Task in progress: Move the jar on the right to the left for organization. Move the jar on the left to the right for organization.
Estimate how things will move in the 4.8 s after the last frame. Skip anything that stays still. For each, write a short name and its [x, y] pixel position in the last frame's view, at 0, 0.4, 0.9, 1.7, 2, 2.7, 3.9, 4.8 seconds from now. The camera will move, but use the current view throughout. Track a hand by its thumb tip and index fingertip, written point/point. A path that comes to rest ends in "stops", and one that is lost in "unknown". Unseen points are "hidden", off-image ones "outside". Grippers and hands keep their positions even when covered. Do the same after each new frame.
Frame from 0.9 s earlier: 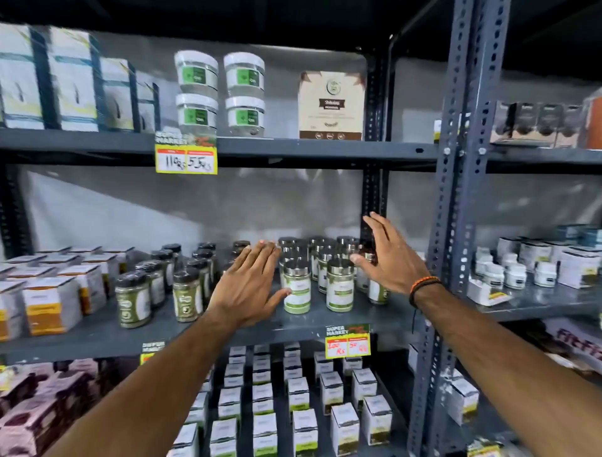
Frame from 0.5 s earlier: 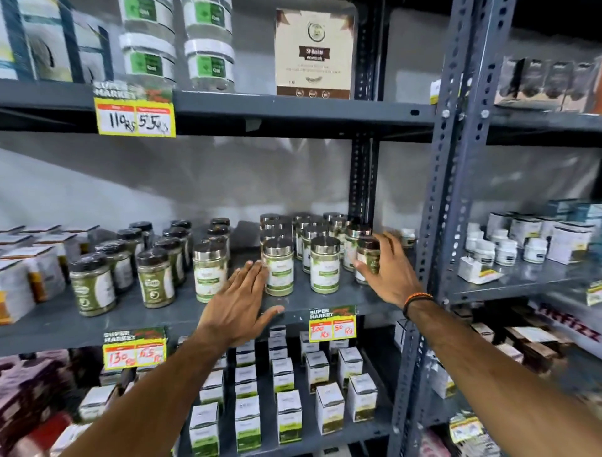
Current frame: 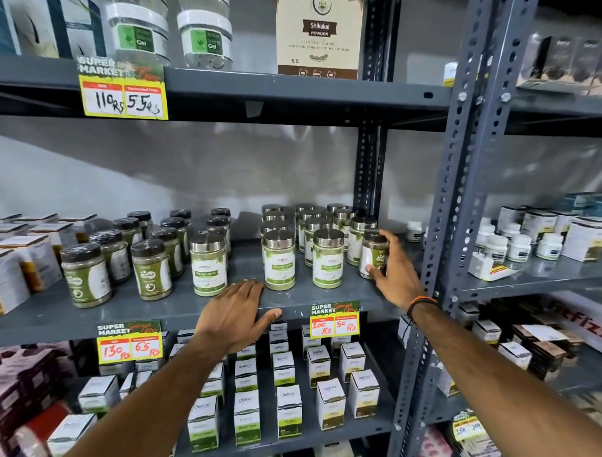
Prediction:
small olive-green jar with dark lid: [373, 254] [377, 255] [330, 238] [158, 279] [159, 283] [168, 280] stops
white-and-green labelled jar with silver lid: [209, 265] [209, 265] [209, 265] [209, 265] [209, 265] [209, 265] [209, 265] [277, 234]
left hand: [279, 307]/[259, 281] [279, 307]/[260, 279] [236, 278]/[216, 233] [68, 327]/[56, 292] [71, 323]/[66, 297] [69, 327]/[65, 297] [67, 327]/[64, 294] [144, 265]/[126, 223]
right hand: [368, 272]/[381, 231] [371, 270]/[386, 232] [324, 254]/[341, 205] [162, 296]/[173, 243] [162, 300]/[171, 247] [156, 312]/[191, 267] [196, 277]/[212, 227] [269, 252]/[283, 199]

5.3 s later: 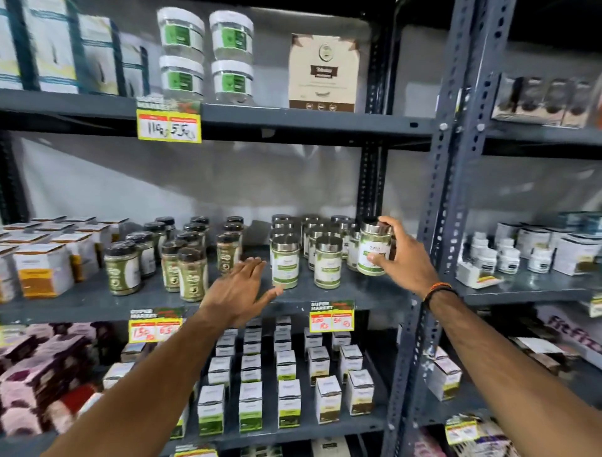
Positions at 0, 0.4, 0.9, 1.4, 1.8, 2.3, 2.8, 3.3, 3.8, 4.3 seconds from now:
small olive-green jar with dark lid: [192, 274] [192, 274] [192, 274] [192, 274] [192, 274] [192, 274] [192, 274] [194, 274] [223, 267] [230, 265]
white-and-green labelled jar with silver lid: [373, 249] [371, 266] [370, 263] stops
left hand: [281, 288]/[261, 259] [279, 303]/[262, 277] [279, 302]/[262, 280] [279, 302]/[261, 277] [279, 302]/[262, 278] [282, 297]/[265, 265] [170, 253]/[154, 219] [100, 289]/[86, 263] [111, 299]/[104, 287] [110, 298]/[103, 284]
right hand: [368, 259]/[378, 220] [369, 278]/[377, 242] [356, 290]/[379, 273] [359, 284]/[373, 275] [359, 283]/[370, 275] [354, 279]/[373, 258] [217, 261]/[228, 231] [181, 279]/[195, 242] [211, 273]/[225, 239] [212, 288]/[232, 273]

